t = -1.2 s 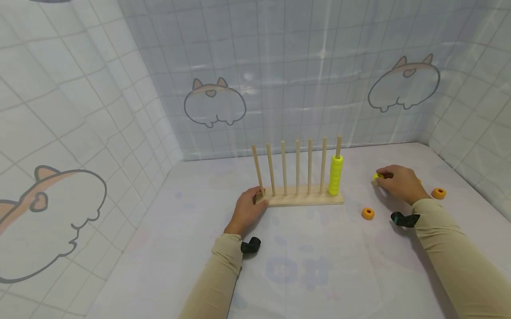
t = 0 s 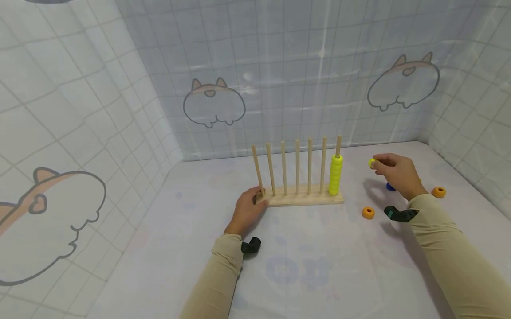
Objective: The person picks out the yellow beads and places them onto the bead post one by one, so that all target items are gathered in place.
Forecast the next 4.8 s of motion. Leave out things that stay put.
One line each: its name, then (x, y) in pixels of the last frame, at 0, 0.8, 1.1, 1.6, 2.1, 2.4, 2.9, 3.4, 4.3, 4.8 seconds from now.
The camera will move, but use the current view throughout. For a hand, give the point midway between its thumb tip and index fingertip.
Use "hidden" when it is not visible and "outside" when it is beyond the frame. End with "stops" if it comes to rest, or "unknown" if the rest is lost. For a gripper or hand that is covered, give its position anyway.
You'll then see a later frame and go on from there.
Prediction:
yellow bead: (372, 163) (366, 157) (364, 153) (361, 150) (359, 144) (359, 142) (354, 139) (349, 136) (345, 130) (344, 131)
right hand: (368, 160) (360, 152) (359, 149) (355, 146) (354, 141) (353, 139) (349, 136) (345, 132) (340, 126) (339, 127)

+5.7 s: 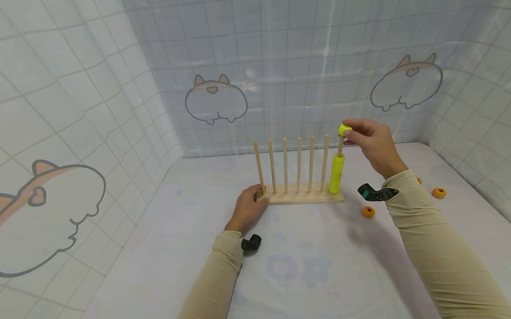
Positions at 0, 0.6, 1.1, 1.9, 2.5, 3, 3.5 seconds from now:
yellow bead: (344, 130) (343, 132) (343, 132) (342, 133) (341, 137) (341, 152) (341, 152)
right hand: (337, 127) (336, 129) (337, 129) (336, 130) (338, 130) (340, 133) (345, 148)

